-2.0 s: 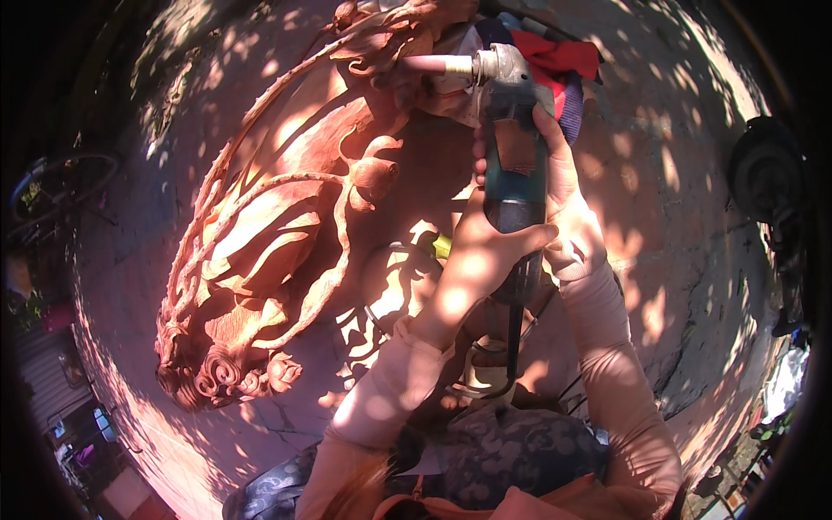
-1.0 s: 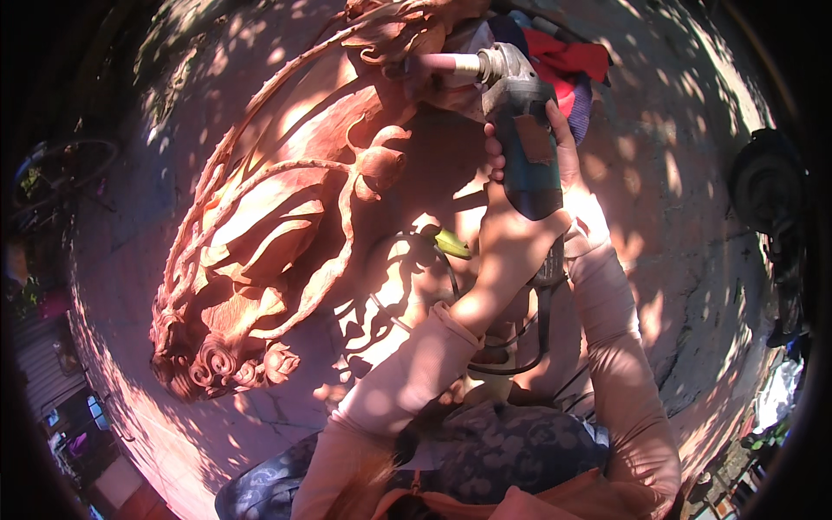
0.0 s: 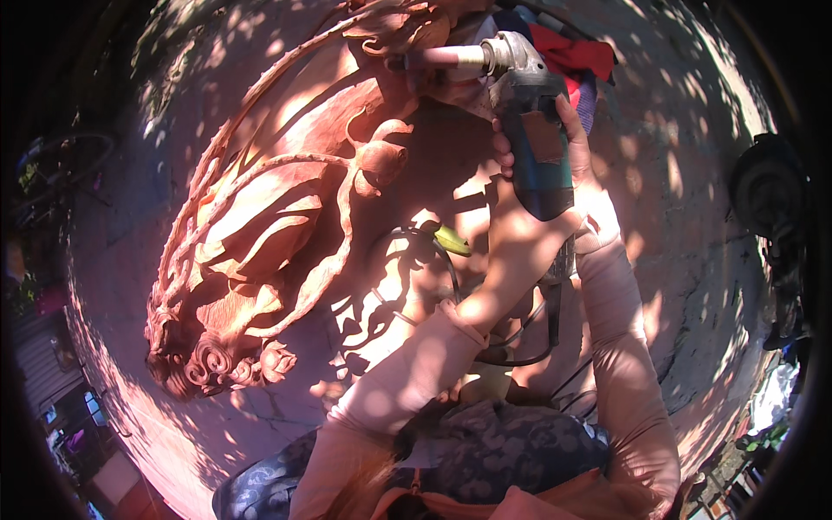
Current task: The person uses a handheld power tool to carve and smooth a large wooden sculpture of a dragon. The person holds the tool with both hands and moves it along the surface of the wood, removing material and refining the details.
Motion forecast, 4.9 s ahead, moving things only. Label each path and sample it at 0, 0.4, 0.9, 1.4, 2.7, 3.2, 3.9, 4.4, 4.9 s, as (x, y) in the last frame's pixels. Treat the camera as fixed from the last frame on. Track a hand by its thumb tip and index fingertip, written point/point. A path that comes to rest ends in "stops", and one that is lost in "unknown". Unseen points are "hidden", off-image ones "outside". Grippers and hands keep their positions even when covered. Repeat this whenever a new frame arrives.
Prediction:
teal angle grinder with pink sanding tip: (538, 152) (541, 144) (547, 145) (681, 124) (521, 152) (505, 150) (502, 166) (511, 153) (504, 146)
left hand: (578, 210)/(539, 167) (573, 198)/(539, 162) (573, 220)/(537, 183) (684, 282)/(599, 123) (546, 205)/(496, 175) (530, 208)/(478, 173) (542, 220)/(505, 171) (548, 223)/(516, 172) (542, 219)/(510, 176)
right hand: (562, 90)/(494, 119) (567, 84)/(499, 112) (587, 93)/(505, 105) unknown

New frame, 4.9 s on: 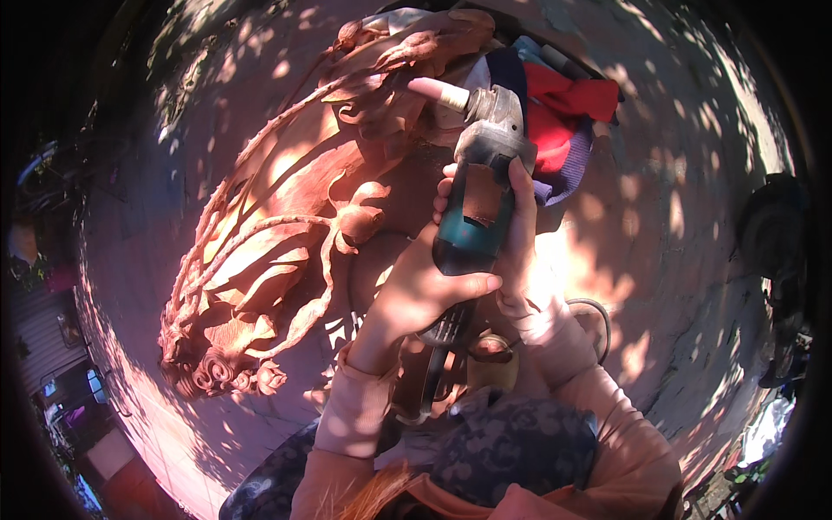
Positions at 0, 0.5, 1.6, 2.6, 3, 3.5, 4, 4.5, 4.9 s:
teal angle grinder with pink sanding tip: (478, 208) (483, 237) (474, 213) (474, 217) (471, 214) (461, 227) (468, 219) (482, 209) (477, 221)
left hand: (502, 287)/(485, 234) (503, 310)/(490, 277) (497, 279)/(483, 244) (499, 294)/(479, 228) (497, 293)/(483, 231) (480, 300)/(459, 242) (485, 295)/(465, 238) (511, 281)/(499, 225) (512, 289)/(488, 236)
right hand: (517, 159)/(449, 170) (534, 189)/(452, 193) (514, 157)/(447, 170) (507, 163)/(444, 181) (508, 160)/(445, 177) (499, 171)/(438, 185) (503, 163)/(442, 177) (514, 145)/(453, 173) (503, 157)/(443, 185)

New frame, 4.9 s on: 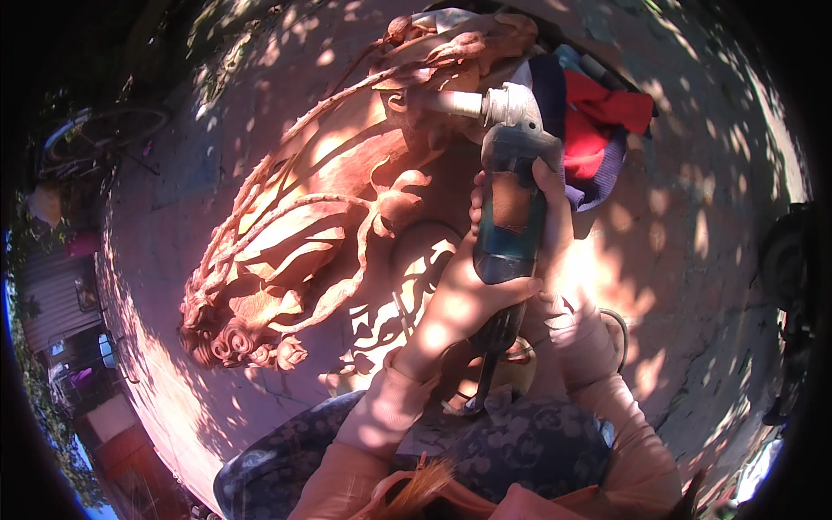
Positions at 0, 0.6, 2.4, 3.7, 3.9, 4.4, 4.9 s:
teal angle grinder with pink sanding tip: (511, 217) (513, 214) (525, 215) (526, 203) (529, 205) (521, 209) (509, 217)
left hand: (539, 285)/(520, 233) (548, 281)/(526, 234) (554, 282)/(529, 239) (561, 266)/(534, 223) (567, 267)/(541, 224) (556, 275)/(536, 232) (531, 286)/(515, 228)
right hand: (540, 158)/(480, 180) (546, 157)/(480, 180) (557, 156)/(488, 179) (555, 140)/(488, 162) (559, 143)/(494, 165) (556, 146)/(488, 171) (545, 158)/(481, 178)

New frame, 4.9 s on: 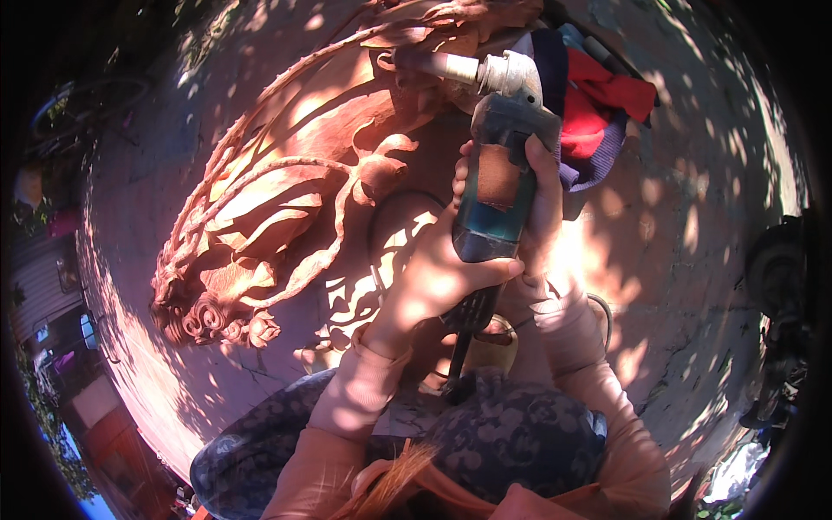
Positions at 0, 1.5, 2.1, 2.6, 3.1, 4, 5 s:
teal angle grinder with pink sanding tip: (498, 191) (460, 212) (477, 212) (500, 190) (499, 191) (495, 185) (523, 203)
left hand: (519, 266)/(503, 204) (464, 289)/(438, 239) (483, 289)/(450, 236) (504, 272)/(484, 221) (516, 273)/(502, 219) (500, 266)/(486, 212) (523, 294)/(517, 224)
right hand: (540, 131)/(470, 148) (525, 174)/(441, 169) (532, 171)/(452, 167) (550, 147)/(468, 149) (549, 138)/(469, 150) (545, 134)/(466, 141) (582, 158)/(495, 156)

